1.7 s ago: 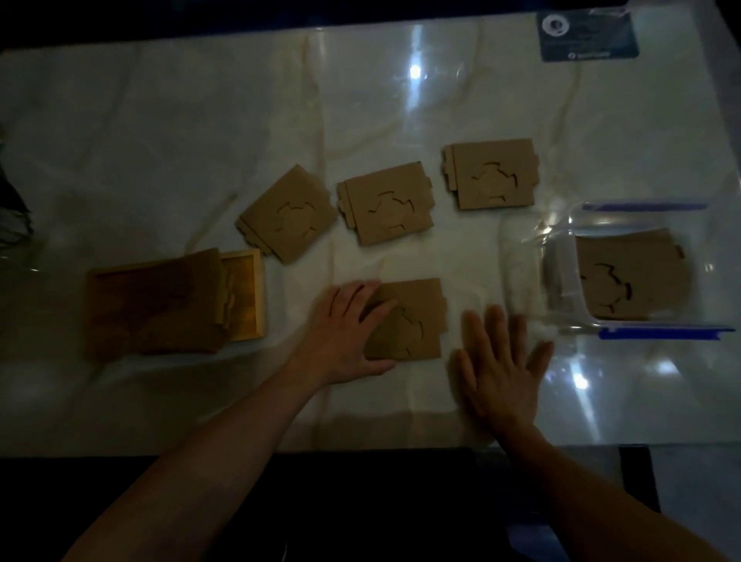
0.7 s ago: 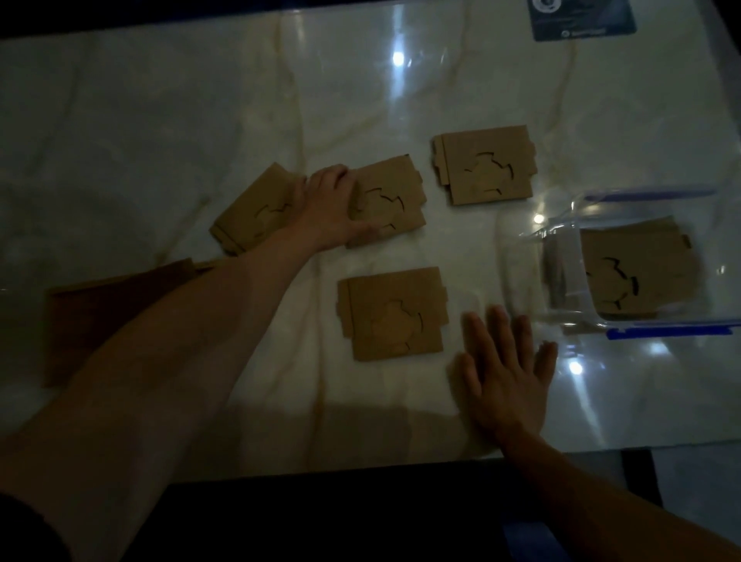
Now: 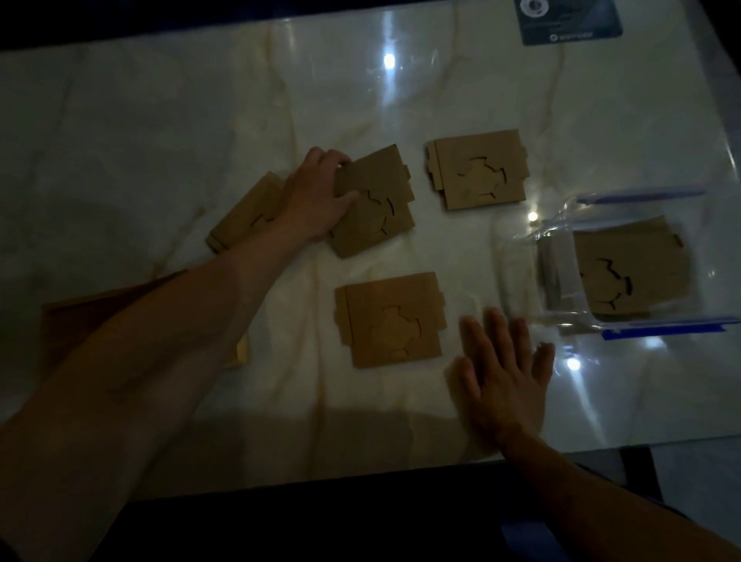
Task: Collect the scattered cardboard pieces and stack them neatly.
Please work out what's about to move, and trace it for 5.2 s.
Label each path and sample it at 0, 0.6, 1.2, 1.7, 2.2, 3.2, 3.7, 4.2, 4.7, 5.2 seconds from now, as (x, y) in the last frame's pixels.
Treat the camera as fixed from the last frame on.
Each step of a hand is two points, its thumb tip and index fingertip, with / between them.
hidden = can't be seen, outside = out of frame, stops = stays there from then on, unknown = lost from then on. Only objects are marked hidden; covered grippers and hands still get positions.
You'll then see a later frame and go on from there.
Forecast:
brown die-cut cardboard piece: (366, 202) (389, 298) (395, 318) (394, 321) (392, 322) (392, 322) hidden hidden hidden hidden
brown die-cut cardboard piece: (255, 217) (255, 217) (255, 217) (255, 217) (266, 226) (323, 242) (393, 322) stops
left hand: (359, 193)/(348, 163) (370, 262)/(374, 256) (388, 288)/(385, 279) (367, 278)/(365, 270) (288, 227)/(241, 193) (313, 233)/(302, 201) (389, 310)/(394, 275) (391, 309)/(393, 272) (397, 275)/(394, 244) (470, 188)/(452, 145)

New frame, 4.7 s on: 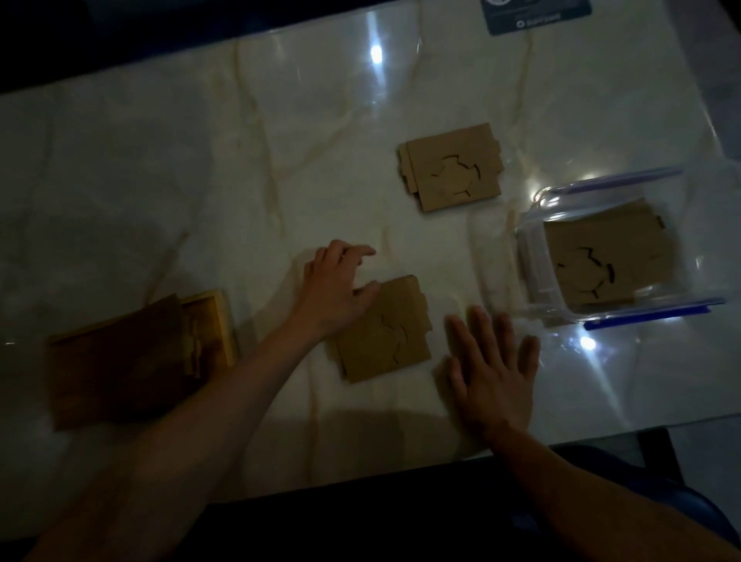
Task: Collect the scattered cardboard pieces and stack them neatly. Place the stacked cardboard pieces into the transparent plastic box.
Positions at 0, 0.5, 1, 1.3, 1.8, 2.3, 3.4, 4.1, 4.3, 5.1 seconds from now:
brown die-cut cardboard piece: (450, 167) (450, 167) (452, 170) (441, 168) (403, 222) (377, 323) (383, 331) (380, 330) (381, 330) (378, 341)
left hand: (375, 283)/(371, 251) (441, 188)/(421, 146) (445, 190)/(420, 140) (416, 156)/(410, 138) (358, 201)/(365, 190) (340, 297)/(346, 287) (340, 306)/(330, 297) (359, 343)/(320, 323) (364, 345)/(328, 328) (349, 356)/(321, 336)
right hand: (451, 359)/(460, 315) (451, 357)/(459, 315) (450, 357)/(460, 315) (450, 359)/(459, 316) (451, 358)/(462, 316) (453, 358)/(461, 317) (453, 358)/(460, 317) (422, 320)/(441, 291) (405, 330)/(428, 301) (398, 341)/(427, 310)

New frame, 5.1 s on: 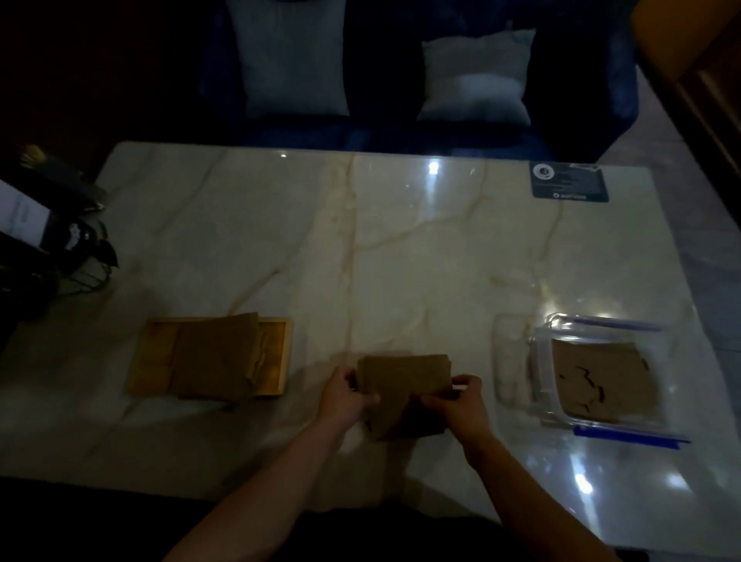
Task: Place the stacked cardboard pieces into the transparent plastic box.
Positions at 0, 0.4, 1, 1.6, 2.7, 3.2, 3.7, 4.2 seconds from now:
left hand: (379, 401)/(362, 377) (376, 403)/(367, 390) (382, 406)/(380, 385) (395, 422)/(388, 360) (337, 411)/(313, 360) (365, 414)/(335, 359) (380, 424)/(368, 364) (360, 391)/(369, 370)
right hand: (422, 399)/(449, 381) (435, 403)/(433, 383) (425, 406)/(425, 385) (423, 405)/(430, 391) (423, 412)/(422, 391) (424, 407)/(423, 394) (418, 407)/(428, 394) (410, 414)/(426, 389)

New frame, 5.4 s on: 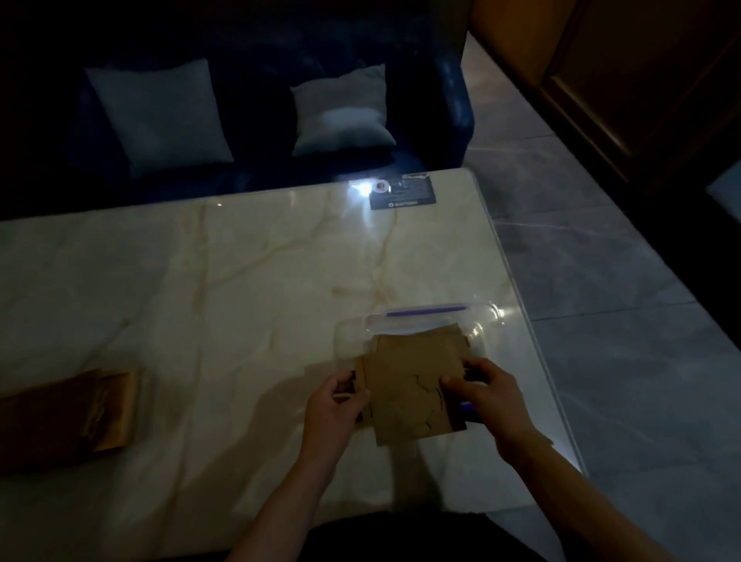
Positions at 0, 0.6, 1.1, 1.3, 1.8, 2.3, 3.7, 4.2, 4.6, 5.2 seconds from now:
brown die-cut cardboard piece: (411, 394) (428, 360) (423, 365) (422, 366) (421, 367) (421, 369) (430, 380) (430, 377) (431, 376) (422, 364)
left hand: (365, 389)/(363, 373) (405, 352)/(393, 334) (413, 356)/(386, 339) (414, 360)/(384, 344) (414, 362)/(379, 347) (418, 359)/(377, 349) (434, 368)/(428, 337) (436, 373)/(434, 342) (433, 372)/(431, 339) (413, 370)/(413, 329)
right hand: (442, 375)/(451, 358) (455, 348)/(465, 340) (452, 354)/(455, 358) (451, 355)/(454, 362) (448, 353)/(454, 352) (446, 354)/(458, 345) (425, 424)/(442, 374) (423, 411)/(440, 356) (422, 407)/(440, 355) (424, 405)/(428, 366)

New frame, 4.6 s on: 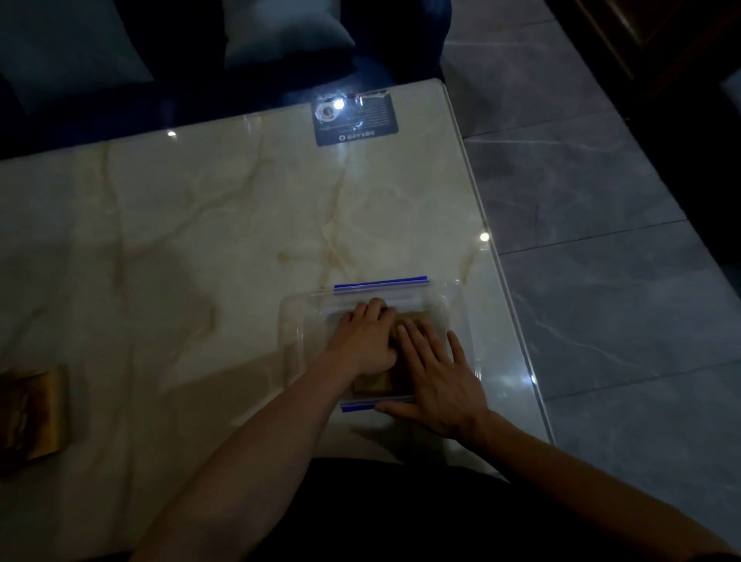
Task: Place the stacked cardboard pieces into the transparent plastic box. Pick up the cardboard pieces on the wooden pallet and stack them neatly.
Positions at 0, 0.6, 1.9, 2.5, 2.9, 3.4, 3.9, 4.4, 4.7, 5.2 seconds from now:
brown die-cut cardboard piece: (391, 356) (379, 345) (342, 362) stops
stack of brown cardboard pieces: (12, 419) (12, 419) (12, 419) (10, 424) (37, 413) (49, 412) (58, 407) (134, 397) (190, 408) (194, 401)
left hand: (395, 349)/(393, 308) (369, 353)/(369, 304) (67, 533)/(81, 501) outside outside outside outside (51, 444)/(10, 433) (111, 443)/(76, 434) (118, 437)/(95, 424)
right hand: (377, 399)/(401, 331) (380, 395)/(388, 344) (161, 489)/(174, 460) outside outside outside outside/(28, 398) (91, 427)/(67, 419) (164, 437)/(146, 429) (181, 427)/(166, 414)

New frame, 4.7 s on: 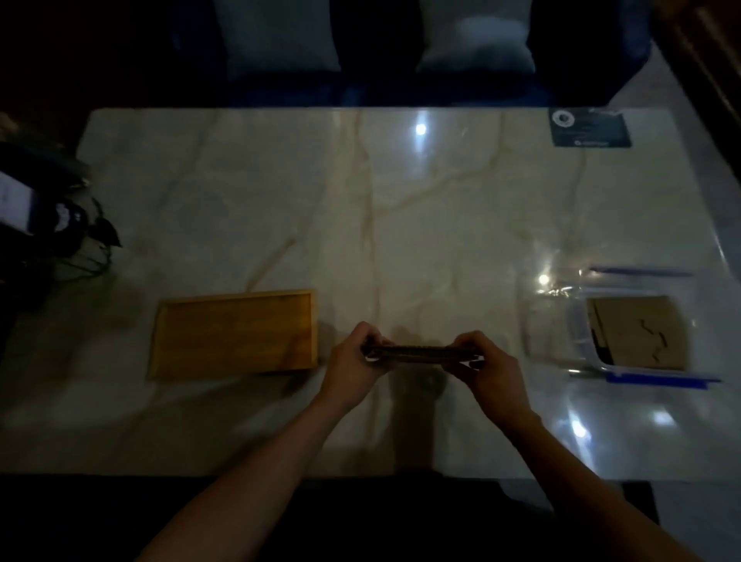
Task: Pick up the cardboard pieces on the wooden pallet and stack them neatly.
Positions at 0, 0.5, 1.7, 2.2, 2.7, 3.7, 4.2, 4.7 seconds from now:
left hand: (391, 364)/(378, 347) (391, 361)/(378, 344) (396, 363)/(384, 349) (402, 372)/(370, 312) (387, 392)/(397, 334) (362, 356)/(322, 309) (375, 375)/(345, 322) (380, 366)/(381, 344)
right hand: (446, 368)/(451, 354) (440, 366)/(439, 349) (437, 370)/(448, 328) (437, 365)/(441, 350) (436, 365)/(441, 349) (436, 369)/(441, 354) (432, 365)/(445, 352) (433, 366)/(448, 355)

